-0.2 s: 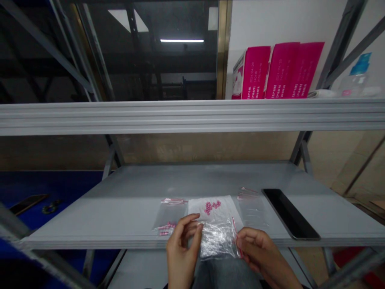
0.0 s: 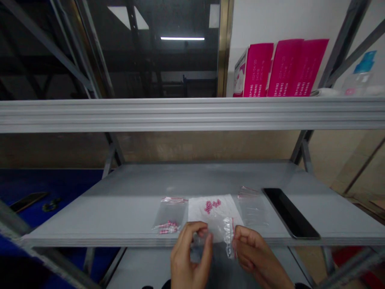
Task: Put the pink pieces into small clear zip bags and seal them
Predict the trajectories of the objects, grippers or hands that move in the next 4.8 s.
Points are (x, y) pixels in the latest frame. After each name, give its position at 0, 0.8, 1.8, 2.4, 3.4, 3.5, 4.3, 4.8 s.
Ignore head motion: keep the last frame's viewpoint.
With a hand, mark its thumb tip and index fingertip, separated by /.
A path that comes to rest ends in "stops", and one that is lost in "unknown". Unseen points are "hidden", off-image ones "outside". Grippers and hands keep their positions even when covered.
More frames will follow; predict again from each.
small clear zip bag: (217, 237) (220, 257) (218, 255) (209, 248) (206, 243) stops
left hand: (208, 234)/(209, 232) (223, 243)/(218, 258) (225, 270)/(216, 228) (215, 243)/(208, 227) (214, 236)/(204, 227) stops
right hand: (230, 238)/(236, 249) (219, 257)/(224, 258) (224, 250)/(231, 258) (219, 216)/(218, 218) (209, 211)/(210, 214) (210, 211)/(209, 214) (209, 211)/(202, 209) (209, 208)/(204, 211)

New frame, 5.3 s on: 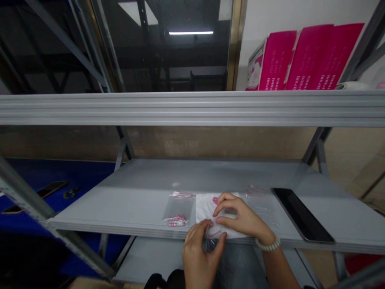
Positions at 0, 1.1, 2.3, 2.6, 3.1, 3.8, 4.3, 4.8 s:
small clear zip bag: (212, 239) (218, 240) (223, 251) (219, 250) (190, 238) (182, 207) (180, 204) (180, 204)
pinch of pink pieces: (214, 222) hidden (227, 261) (221, 264) (191, 254) (180, 216) (182, 211) (182, 211)
left hand: (222, 231)/(212, 223) (224, 237)/(213, 224) (220, 234)/(223, 241) (214, 235)/(218, 241) (181, 224)/(183, 228) (174, 190)/(174, 188) (253, 208)/(257, 199) (255, 201)/(261, 205)
right hand: (215, 217)/(213, 216) (226, 231)/(225, 234) (219, 236)/(223, 241) (217, 234)/(220, 239) (195, 224)/(194, 227) (212, 189)/(209, 188) (281, 206)/(272, 200) (282, 213)/(272, 204)

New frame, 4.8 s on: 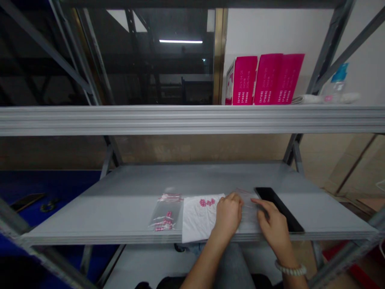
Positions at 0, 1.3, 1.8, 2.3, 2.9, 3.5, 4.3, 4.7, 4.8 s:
small clear zip bag: (248, 209) (213, 239) (211, 244) (209, 248) (207, 250) (208, 245) (210, 240) stops
left hand: (239, 202)/(244, 205) (217, 235)/(214, 241) (214, 231)/(211, 245) (198, 239)/(201, 255) (210, 265)/(211, 230) (211, 241)/(209, 232) (215, 236)/(208, 226) stops
right hand: (261, 211)/(253, 203) (213, 237)/(216, 246) (210, 235)/(213, 246) (209, 237)/(219, 250) (220, 249)/(226, 253) (218, 210)/(218, 220) (215, 214)/(211, 214) (219, 205)/(209, 198) (219, 204)/(207, 199)

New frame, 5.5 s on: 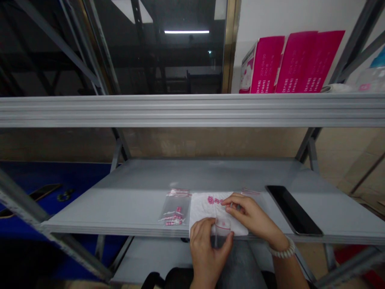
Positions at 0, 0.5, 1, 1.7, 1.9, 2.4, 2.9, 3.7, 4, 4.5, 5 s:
small clear zip bag: (221, 236) (221, 236) (222, 236) (221, 235) (223, 233) (232, 243) (232, 246) (228, 249) (225, 247) (188, 224) (177, 207)
pinch of pink pieces: (223, 202) (227, 201) (226, 199) hidden hidden hidden hidden hidden (226, 260) (192, 235) (176, 217)
left hand: (226, 230)/(218, 223) (226, 230)/(218, 223) (227, 230)/(218, 223) (225, 230)/(219, 224) (229, 233)/(218, 221) (229, 232)/(231, 230) (223, 229)/(223, 225) (220, 231)/(223, 241) (215, 230)/(218, 240) (175, 213)/(178, 217) (166, 188)/(168, 189)
right hand: (226, 205)/(221, 206) (226, 203)/(223, 206) (226, 202)/(220, 199) (226, 226)/(224, 222) (231, 225)/(230, 227) (238, 228)/(241, 229) (240, 228)/(242, 228) (224, 234)/(225, 238) (225, 232)/(226, 237) (196, 212)/(196, 216) (204, 198)/(201, 196)

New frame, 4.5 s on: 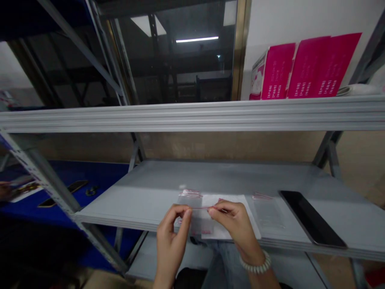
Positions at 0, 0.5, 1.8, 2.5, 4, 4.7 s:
small clear zip bag: (202, 221) (190, 206) stops
small clear zip bag: (268, 212) (268, 212) (285, 220) (236, 209) (240, 233) (236, 229)
pinch of pink pieces: (205, 232) (188, 216) hidden hidden hidden hidden
left hand: (189, 210)/(192, 214) (179, 187)/(180, 189) (249, 217)/(256, 219) (215, 204)/(215, 199) (232, 244)/(227, 237) (238, 247)/(234, 219)
right hand: (208, 211)/(209, 215) (215, 198)/(212, 196) (290, 218)/(271, 226) (242, 212)/(247, 217) (245, 240)/(249, 242) (239, 220)/(241, 224)

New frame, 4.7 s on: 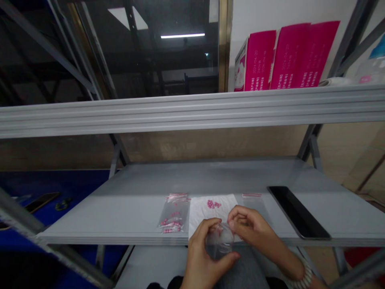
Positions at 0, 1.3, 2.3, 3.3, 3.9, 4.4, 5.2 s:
small clear zip bag: (220, 241) (220, 239) (219, 239) (219, 239) (231, 244) (219, 247) (210, 241)
pinch of pink pieces: hidden (218, 207) (221, 217) hidden hidden (218, 263) (208, 258)
left hand: (228, 254)/(222, 224) (227, 241)/(219, 225) (226, 242)/(218, 225) (225, 242)/(219, 226) (234, 253)/(225, 233) (214, 226)/(216, 235) (203, 224)/(206, 232)
right hand: (227, 225)/(229, 229) (219, 206)/(220, 209) (221, 215)/(219, 217) (221, 228)/(220, 230) (232, 224)/(235, 224) (220, 232)/(223, 226) (210, 225)/(214, 230)

